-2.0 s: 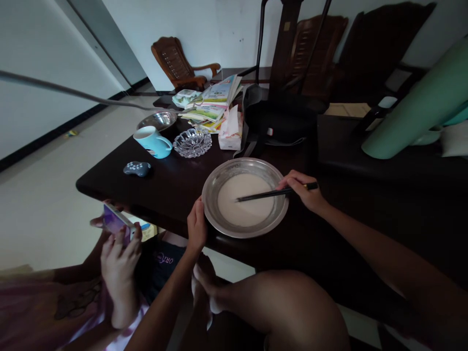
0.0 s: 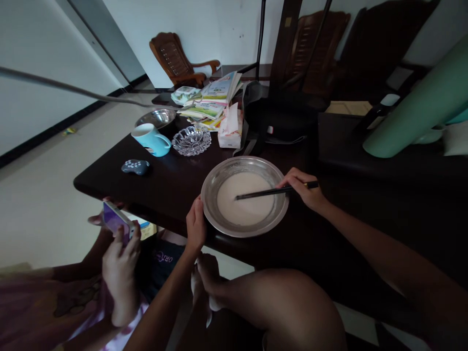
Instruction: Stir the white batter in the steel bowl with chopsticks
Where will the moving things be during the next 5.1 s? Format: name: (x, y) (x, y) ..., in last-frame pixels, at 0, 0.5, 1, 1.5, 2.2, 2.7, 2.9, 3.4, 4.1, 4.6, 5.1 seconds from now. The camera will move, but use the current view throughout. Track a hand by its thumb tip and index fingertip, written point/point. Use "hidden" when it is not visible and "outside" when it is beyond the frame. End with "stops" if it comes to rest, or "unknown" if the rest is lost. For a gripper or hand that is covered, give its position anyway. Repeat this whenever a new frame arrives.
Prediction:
pair of black chopsticks: (277, 191) (291, 186) (278, 190) (293, 185) (293, 187) (280, 189) (291, 190) (282, 187) (286, 185) (289, 189) (282, 187)
right hand: (292, 174)/(285, 184) (300, 169)/(291, 179) (292, 173)/(285, 181) (303, 167)/(293, 177) (304, 167)/(294, 179) (296, 171)/(288, 181) (303, 167)/(294, 178) (297, 172)/(289, 180) (299, 169)/(291, 176) (301, 168)/(291, 178) (297, 168)/(289, 177)

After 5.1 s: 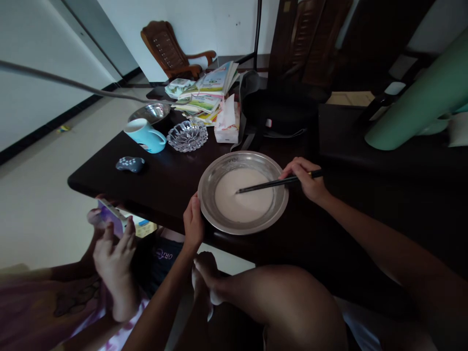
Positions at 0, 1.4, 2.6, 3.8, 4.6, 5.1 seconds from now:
pair of black chopsticks: (281, 182) (288, 178) (278, 185) (291, 182) (280, 187) (290, 179)

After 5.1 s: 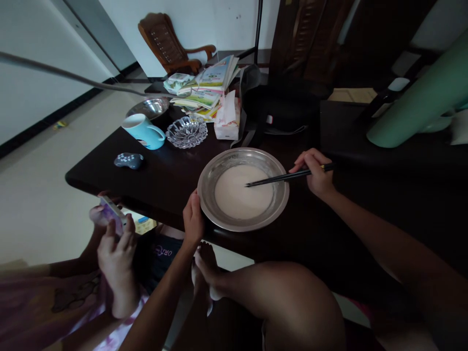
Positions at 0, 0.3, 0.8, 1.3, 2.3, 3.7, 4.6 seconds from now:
pair of black chopsticks: (290, 175) (286, 176) (286, 183) (282, 177) (283, 177) (289, 176) (280, 180)
right hand: (302, 157)/(293, 167) (301, 159)/(291, 168) (300, 160)/(290, 169) (297, 160)/(289, 169) (296, 161)/(288, 171) (302, 159)/(292, 169) (294, 163)/(286, 171)

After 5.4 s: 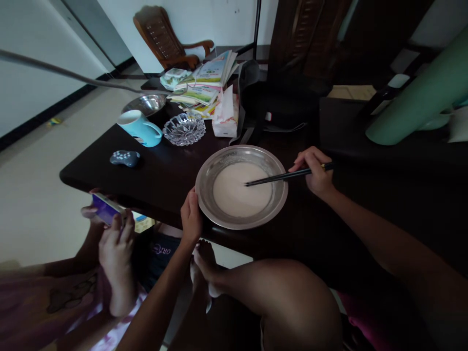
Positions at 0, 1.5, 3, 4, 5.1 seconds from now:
pair of black chopsticks: (290, 175) (281, 182) (285, 172) (283, 173) (290, 176)

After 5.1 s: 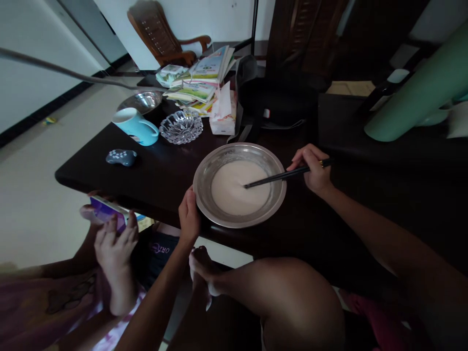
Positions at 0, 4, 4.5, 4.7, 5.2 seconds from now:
pair of black chopsticks: (288, 174) (288, 172) (274, 179) (285, 174) (272, 178)
left hand: (190, 190)/(200, 185) (149, 225)/(145, 214) unknown
right hand: (299, 151)/(288, 164) (301, 150)/(290, 164) (286, 160)/(278, 174) (296, 153)/(287, 169) (284, 164)/(277, 174)

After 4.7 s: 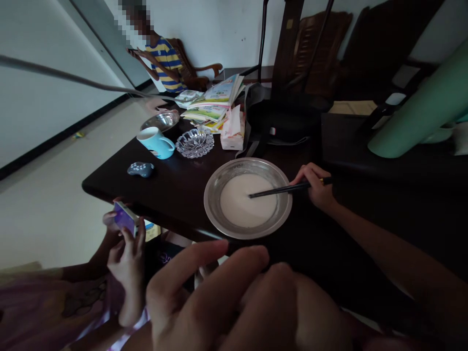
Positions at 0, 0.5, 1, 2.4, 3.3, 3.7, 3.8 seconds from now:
pair of black chopsticks: (291, 188) (279, 191) (296, 189) (283, 197) (290, 193) (280, 196) (285, 186)
right hand: (301, 169)/(293, 183) (290, 179)/(284, 187) (307, 166)/(295, 177) (294, 174)/(288, 187) (301, 170)/(292, 182) (293, 177)/(287, 189) (295, 174)/(289, 184)

